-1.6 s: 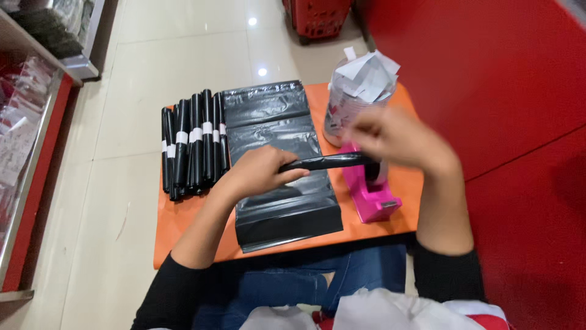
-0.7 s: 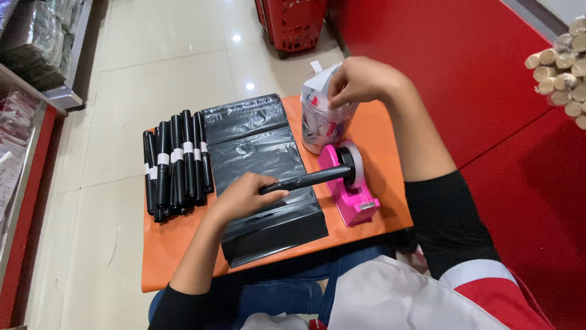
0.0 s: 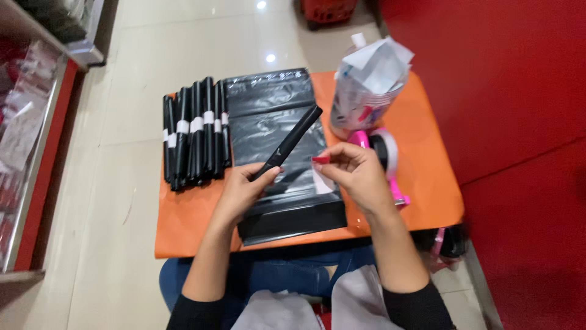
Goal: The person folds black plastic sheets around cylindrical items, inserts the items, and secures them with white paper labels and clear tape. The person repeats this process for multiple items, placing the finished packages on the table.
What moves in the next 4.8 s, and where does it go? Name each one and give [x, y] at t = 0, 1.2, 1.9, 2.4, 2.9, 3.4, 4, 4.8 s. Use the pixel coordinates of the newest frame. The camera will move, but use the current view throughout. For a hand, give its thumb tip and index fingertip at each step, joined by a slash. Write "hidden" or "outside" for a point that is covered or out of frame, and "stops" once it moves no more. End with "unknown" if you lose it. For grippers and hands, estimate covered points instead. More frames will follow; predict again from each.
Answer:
rolled black plastic bag: [286, 148] [283, 165] [286, 168] [292, 172] [285, 184] [282, 196] [280, 182] [286, 182]
white paper label with red back: [321, 176] [293, 189] [295, 187] [284, 185] [271, 171] [277, 183] [272, 182] [279, 184]
left hand: [280, 170]/[279, 177] [277, 187]/[276, 189] [279, 189]/[279, 194] [271, 191]/[265, 202] [267, 198]/[275, 185] [263, 203]/[271, 193] [268, 190]/[276, 180] [271, 193]/[279, 192]
right hand: [314, 168]/[315, 155] [283, 187]/[281, 187] [285, 181]/[284, 184] [284, 183]/[284, 177] [304, 156]/[299, 144] [277, 181]/[267, 155] [274, 187]/[261, 184] [276, 201]/[270, 199]

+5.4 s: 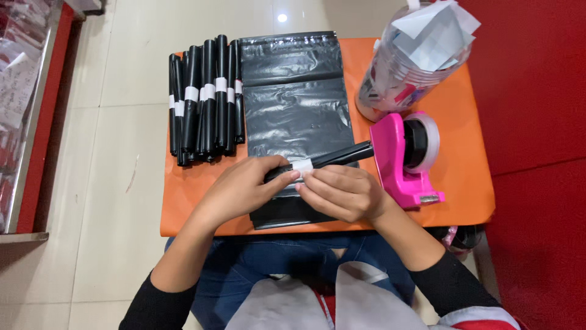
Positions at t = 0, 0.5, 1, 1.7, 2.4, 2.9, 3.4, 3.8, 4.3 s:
rolled black plastic bag: [313, 163] [363, 222] [422, 239] [417, 230] [403, 229] [333, 187] [313, 172] [315, 171] [322, 180]
white paper label with red back: [302, 168] [351, 220] [414, 236] [409, 228] [396, 228] [325, 187] [305, 174] [307, 173] [313, 183]
piece of clear tape: hidden hidden [428, 183] [426, 221] [439, 239] [325, 201] [308, 184] [310, 182] [314, 188]
left hand: [297, 175]/[292, 176] [340, 228]/[334, 214] [403, 236]/[418, 217] [396, 230]/[412, 213] [381, 234]/[379, 213] [316, 199]/[313, 176] [297, 184]/[297, 172] [299, 181]/[303, 169] [306, 193]/[310, 177]
right hand: [303, 192]/[301, 191] [471, 185]/[466, 172] [434, 182]/[429, 189] [422, 224]/[420, 228] [440, 241]/[434, 244] [329, 205]/[324, 208] [309, 188]/[306, 195] [313, 187]/[309, 192] [316, 191]/[314, 182]

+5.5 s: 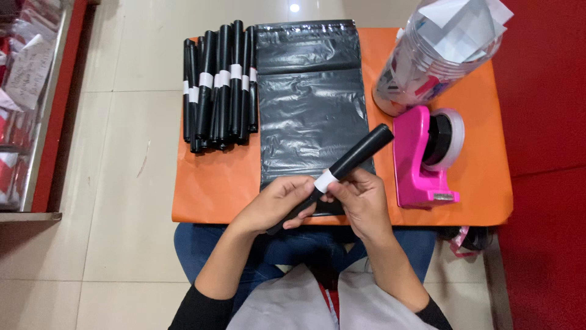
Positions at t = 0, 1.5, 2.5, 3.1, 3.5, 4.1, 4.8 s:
rolled black plastic bag: [330, 178] [194, 82] stops
white paper label with red back: [325, 182] [194, 76] stops
left hand: [312, 184]/[326, 195] [299, 193]/[300, 185] [298, 186]/[295, 186] [298, 187]/[296, 184] [288, 182]/[291, 177] [282, 175]/[272, 150] [273, 169]/[277, 153]
right hand: [328, 184]/[330, 174] [321, 195]/[321, 187] [331, 180]/[320, 174] [319, 193]/[324, 179] [335, 176]/[323, 175] [331, 175]/[320, 152] [319, 176]/[299, 177]

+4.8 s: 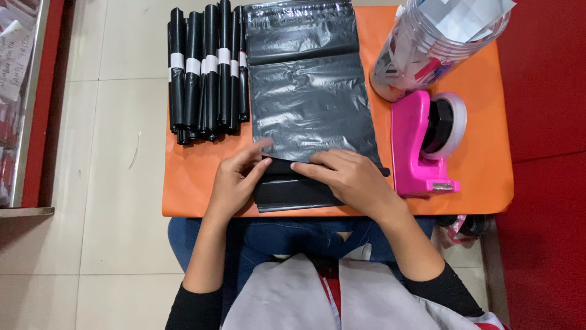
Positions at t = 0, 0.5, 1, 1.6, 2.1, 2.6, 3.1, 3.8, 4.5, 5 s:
left hand: [266, 161]/[269, 144] [277, 180]/[278, 178] [279, 193]/[279, 172] [267, 157]/[270, 153] [261, 152]/[257, 138] [263, 153]/[259, 144] [268, 189]/[267, 182] [263, 180]/[262, 176] [276, 171]/[278, 169] [273, 157]/[275, 159]
right hand: [314, 168]/[293, 169] [316, 170]/[311, 174] [315, 174]/[319, 171] [325, 160]/[322, 155] [332, 155]/[326, 149] [343, 171]/[332, 137] [306, 161]/[293, 162] [312, 148]/[299, 148] [315, 154]/[306, 142] [319, 160]/[303, 140]

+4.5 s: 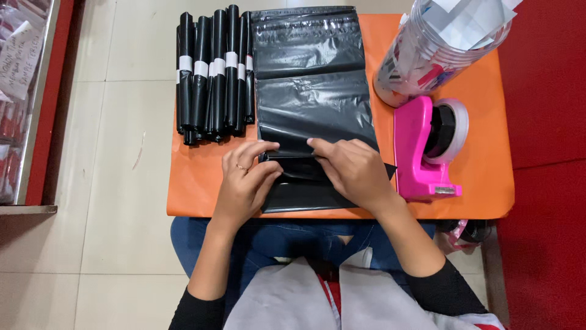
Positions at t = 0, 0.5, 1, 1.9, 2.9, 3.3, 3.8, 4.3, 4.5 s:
left hand: [281, 171]/[283, 170] [279, 157]/[280, 160] [284, 168]/[282, 156] [277, 153]/[277, 144] [278, 171]/[277, 171] [284, 165]/[290, 154] [285, 160]/[288, 156] [278, 151]/[280, 147] [269, 138]/[272, 135]
right hand: [320, 155]/[312, 144] [324, 161]/[309, 141] [319, 162]/[307, 137] [319, 164]/[294, 152] [300, 185]/[306, 168] [306, 168]/[311, 167] [318, 158]/[323, 166] [339, 172]/[332, 136] [370, 162]/[362, 145]

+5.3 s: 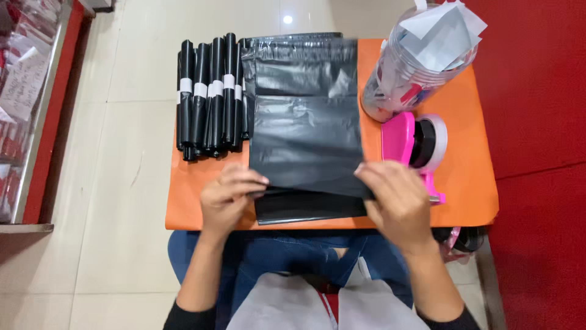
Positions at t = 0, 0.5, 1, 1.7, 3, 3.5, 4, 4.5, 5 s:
black plastic mailer sheets: [306, 122] [306, 130] [308, 133] [308, 152] [308, 127] [305, 124] [306, 128] [310, 140] [312, 141]
left hand: [266, 190]/[267, 191] [260, 199]/[262, 198] [227, 174]/[236, 162] [254, 146]/[250, 125] [298, 187]/[303, 164] [294, 184]/[301, 160] [281, 170]/[284, 166] [260, 182]/[270, 171] [261, 167]/[249, 141]
right hand: [363, 186]/[355, 172] [353, 194]/[355, 189] [362, 193]/[368, 200] [358, 204]/[370, 205] [352, 147]/[367, 118] [327, 159]/[329, 136] [331, 185]/[336, 152] [358, 178]/[350, 162] [361, 161]/[360, 149]

